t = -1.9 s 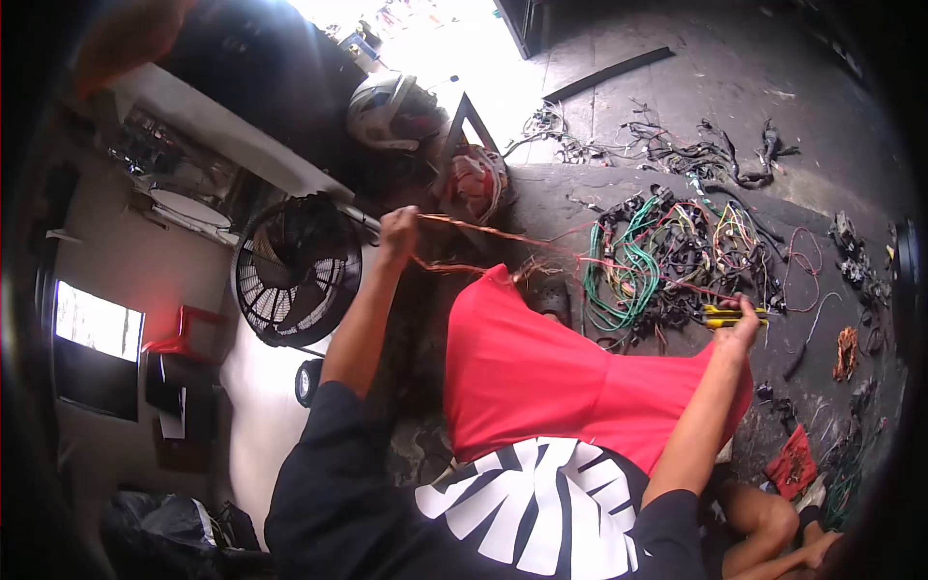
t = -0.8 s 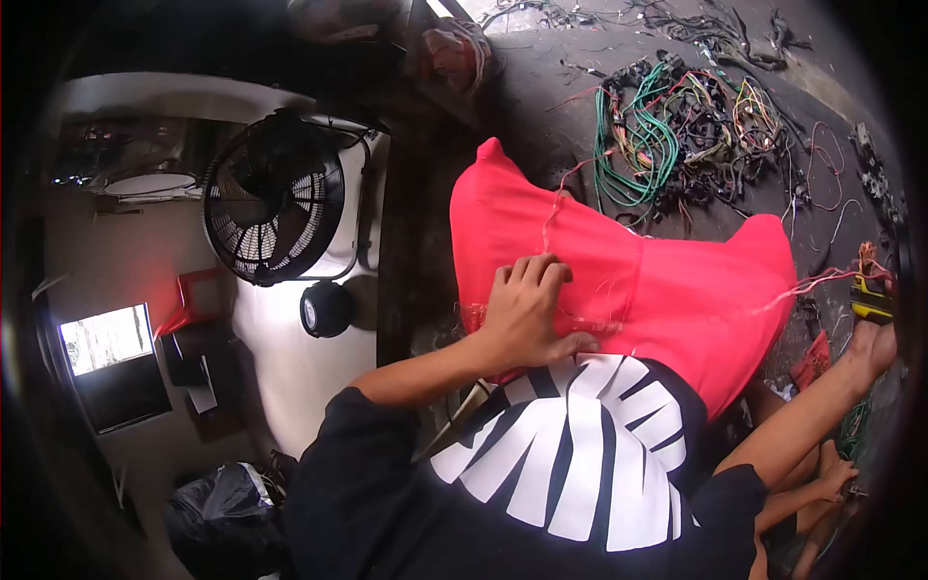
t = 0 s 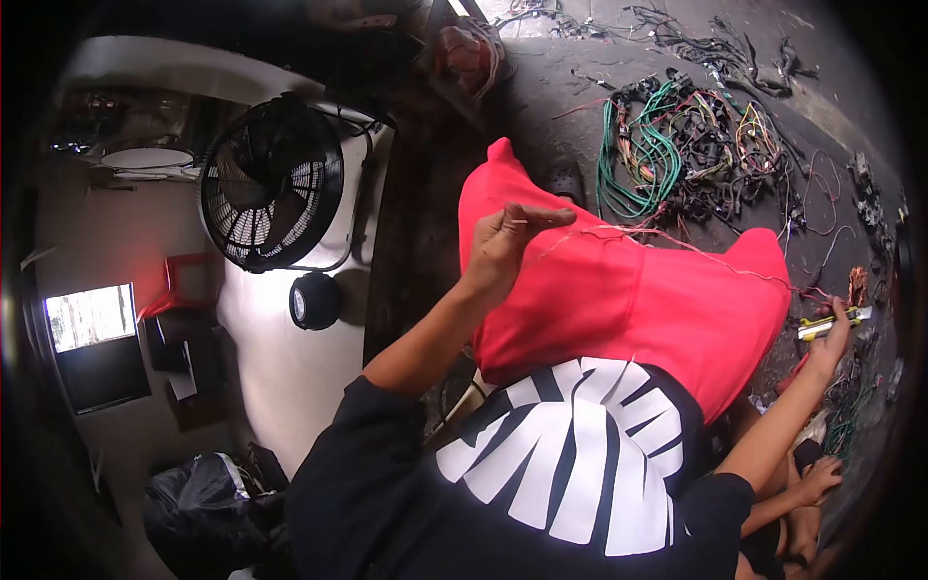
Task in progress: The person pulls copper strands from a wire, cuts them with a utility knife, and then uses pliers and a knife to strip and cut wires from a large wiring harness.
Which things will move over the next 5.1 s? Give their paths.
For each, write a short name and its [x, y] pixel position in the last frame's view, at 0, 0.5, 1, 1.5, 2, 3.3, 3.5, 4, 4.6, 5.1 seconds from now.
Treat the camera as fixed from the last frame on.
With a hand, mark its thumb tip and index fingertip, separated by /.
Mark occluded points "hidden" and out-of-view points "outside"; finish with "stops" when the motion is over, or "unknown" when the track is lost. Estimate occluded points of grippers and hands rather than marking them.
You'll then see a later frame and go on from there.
yellow and black utility knife: [832, 323] [747, 287] [627, 299] [643, 290] [652, 275] [648, 299] [645, 294] [659, 295] [678, 297] [688, 297]
bunch of copper strands: [558, 236] [583, 245] [572, 262] [556, 266] [530, 280] [555, 276] [556, 276] [568, 277] [581, 267] [579, 232]
thin red insulated wire: [703, 254] [663, 291] [621, 340] [706, 351] [710, 354] [719, 352] [722, 352] [724, 359] [734, 357] [663, 346]
left hand: [515, 206]/[560, 212] [530, 202]/[573, 226] [581, 252]/[588, 260] [586, 278]/[578, 277] [588, 330]/[576, 302] [611, 306]/[604, 307] [603, 306]/[599, 308] [615, 292]/[618, 284] [585, 270]/[595, 275] [550, 220]/[556, 219]
right hand: [838, 297]/[837, 298] [716, 288]/[727, 256] [607, 324]/[612, 311] [619, 284]/[631, 279] [621, 282]/[632, 276] [628, 306]/[630, 306] [629, 297]/[632, 299] [636, 303]/[636, 302] [668, 285]/[663, 286] [670, 282]/[669, 285]

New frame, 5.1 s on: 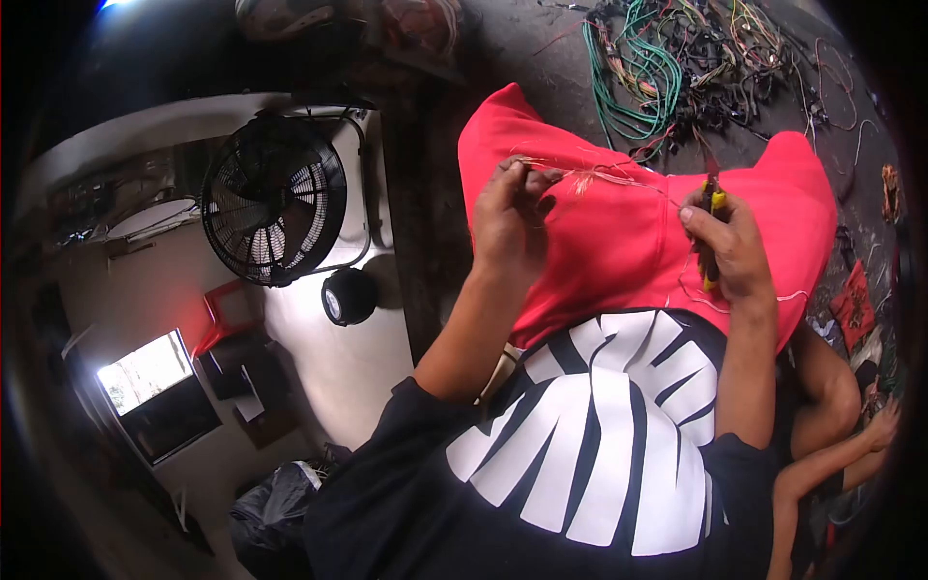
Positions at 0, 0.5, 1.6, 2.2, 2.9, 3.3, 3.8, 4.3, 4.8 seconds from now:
yellow and black utility knife: [710, 225] [738, 222] [836, 159] hidden hidden [799, 53] [738, 88] [721, 90] [716, 79]
bunch of copper strands: [558, 171] [547, 199] [531, 111] [275, 92] [350, 275] [341, 293] [393, 172] [508, 111] [310, 81]
thin red insulated wire: [689, 293] [682, 291] [744, 213] [841, 120] hidden hidden hidden hidden hidden
left hand: [519, 166]/[526, 163] [487, 223]/[471, 132] [492, 113]/[480, 156] [214, 173]/[206, 166] [218, 316]/[229, 320] [273, 290]/[295, 297] [379, 159]/[382, 159] [518, 106]/[534, 109] [306, 86]/[316, 105]
right hand: [685, 210]/[685, 213] [710, 223]/[713, 233] [806, 142]/[822, 163] unknown

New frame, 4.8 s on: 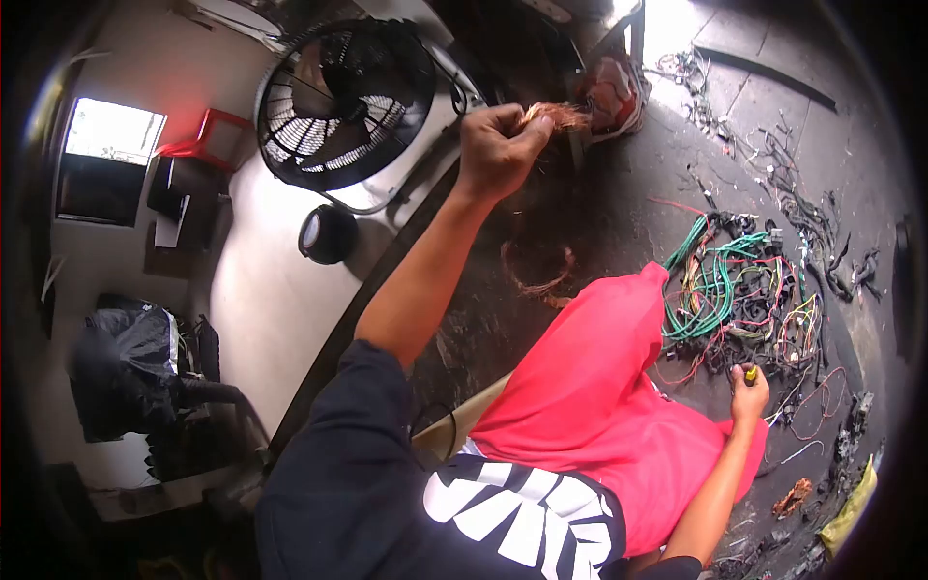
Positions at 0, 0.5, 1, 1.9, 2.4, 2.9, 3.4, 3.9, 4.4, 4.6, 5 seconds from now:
yellow and black utility knife: [751, 376] [749, 396] [698, 424] [756, 507] [694, 468] [695, 472] [671, 458] [606, 491] [568, 528] [563, 553] [627, 521]
bunch of copper strands: [554, 119] hidden hidden [750, 437] [677, 450] [699, 456] [676, 425] [581, 482] [549, 539] [569, 525] [602, 498]
right hand: [737, 367]/[742, 371] [774, 357]/[787, 349] [741, 393]/[741, 390] [770, 480]/[777, 471] [694, 445]/[695, 439] [670, 464]/[719, 442] [664, 455]/[664, 456] [582, 502]/[593, 488] [536, 530]/[544, 513] [523, 550]/[535, 537] [583, 525]/[610, 509]

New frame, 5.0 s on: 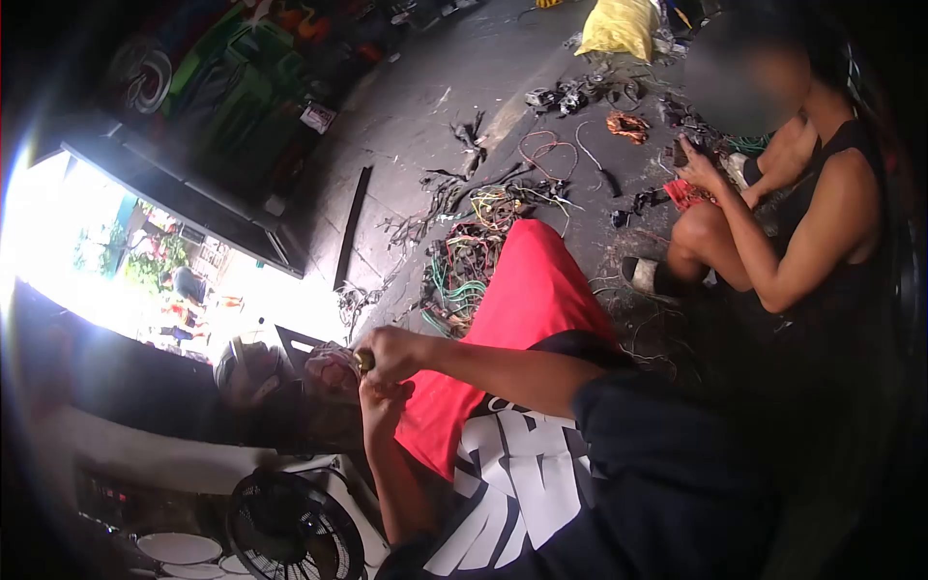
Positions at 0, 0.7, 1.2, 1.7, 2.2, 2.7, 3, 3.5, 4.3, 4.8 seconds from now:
yellow and black utility knife: [364, 358] [429, 347] [417, 351] [414, 353] [391, 385] [396, 398] [394, 411] [399, 392] [366, 383] [386, 425]
bunch of copper strands: [362, 377] [338, 362] [346, 365] [340, 364] [330, 374] [355, 387] [362, 399] [354, 418] [312, 482] [318, 459]
left hand: [409, 385]/[405, 382] [340, 350]/[357, 354] [336, 351]/[349, 356] [343, 349]/[357, 355] [339, 354]/[349, 361] [376, 370]/[381, 380] [380, 390]/[386, 396] [362, 413]/[383, 412] [299, 463]/[315, 473] [308, 439]/[328, 457]
right hand: [371, 384]/[368, 370] [400, 355]/[407, 353] [401, 369]/[408, 369] [402, 365]/[416, 360] [390, 389]/[384, 380] [394, 397]/[388, 394] [394, 417]/[387, 406] [392, 414]/[376, 400] [340, 366]/[341, 371] [357, 422]/[357, 424]

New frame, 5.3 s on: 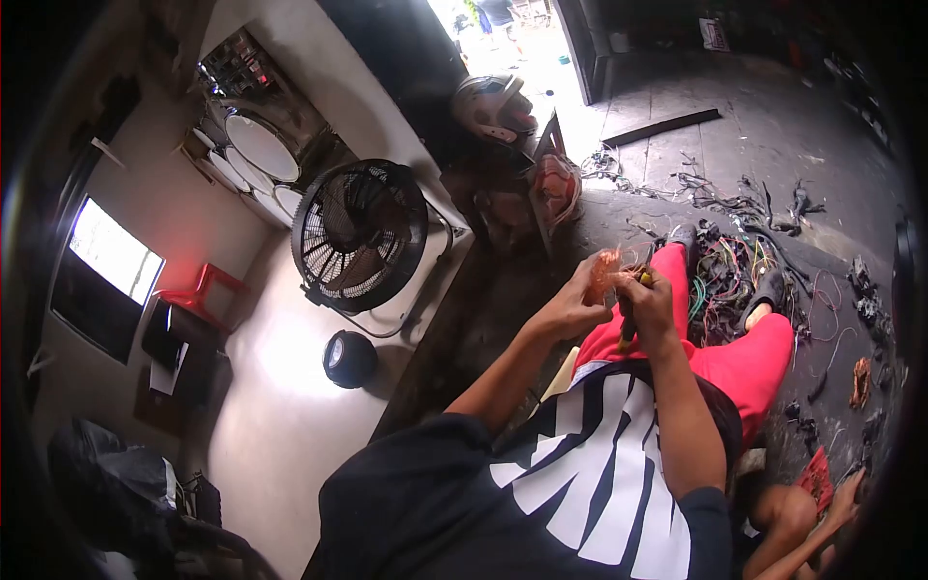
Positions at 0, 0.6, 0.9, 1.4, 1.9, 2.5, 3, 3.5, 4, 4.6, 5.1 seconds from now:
yellow and black utility knife: [638, 296] [640, 303] [626, 295] [632, 288] [613, 297] [626, 285] [612, 312] [641, 306] [739, 263] [636, 290] [618, 295]
bunch of copper strands: [603, 277] [550, 251] [597, 276] [600, 299] [595, 299] [565, 270] [529, 248] [568, 290] [551, 266] [588, 281] [551, 263]
left hand: [608, 309]/[614, 255] [569, 263]/[571, 277] [609, 297]/[612, 298] [552, 249]/[553, 243] [603, 345]/[611, 332] [581, 264]/[574, 278] [562, 252]/[547, 266] [567, 293]/[564, 290] [547, 278]/[542, 275] [603, 305]/[610, 283] [551, 242]/[569, 249]
right hand: [620, 276]/[618, 279] [618, 281]/[623, 258] [599, 304]/[602, 263] [606, 286]/[605, 277] [589, 304]/[592, 304] [602, 293]/[614, 265] [606, 328]/[617, 314] [586, 307]/[575, 278] [732, 267]/[742, 252] [618, 290]/[625, 290] [598, 299]/[605, 294]

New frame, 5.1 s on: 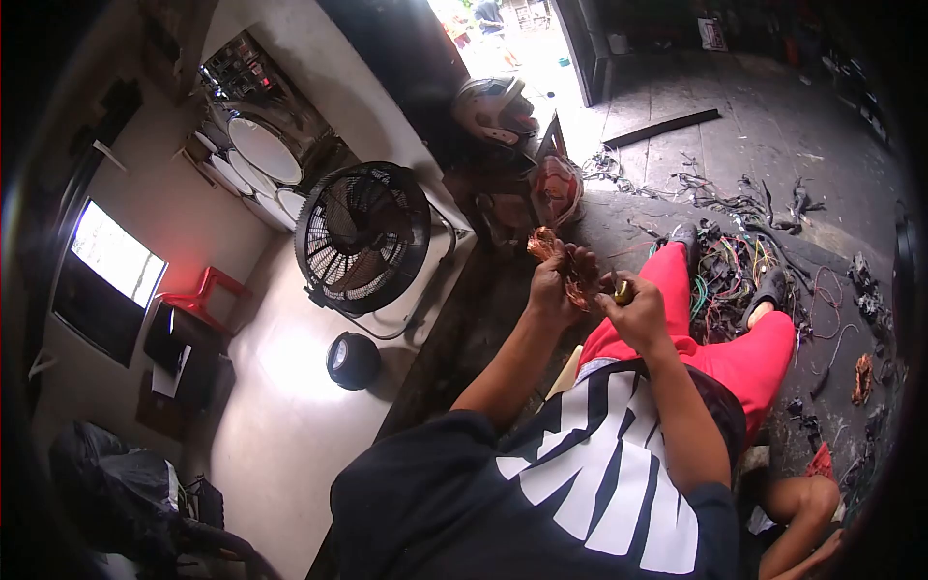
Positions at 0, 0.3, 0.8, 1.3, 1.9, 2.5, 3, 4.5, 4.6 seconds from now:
yellow and black utility knife: [622, 291] [634, 290] [602, 306] [622, 295] [617, 297] [619, 296] [611, 299] [607, 303] [628, 294]
bunch of copper strands: [555, 261] [538, 254] [549, 259] [604, 267] [546, 253] [540, 257] [540, 255] [589, 291] [595, 292]
left hand: [555, 240]/[573, 247] [537, 235]/[550, 251] [555, 241]/[557, 262] [613, 272]/[612, 295] [562, 242]/[566, 260] [563, 245]/[558, 272] [569, 247]/[562, 269] [594, 303]/[588, 299] [601, 307]/[595, 302]
right hand: [602, 296]/[608, 291] [606, 291]/[608, 278] [589, 315]/[592, 317] [612, 301]/[612, 297] [592, 302]/[597, 301] [595, 303]/[597, 286] [592, 307]/[596, 303] [613, 303]/[601, 279] [610, 298]/[605, 287]

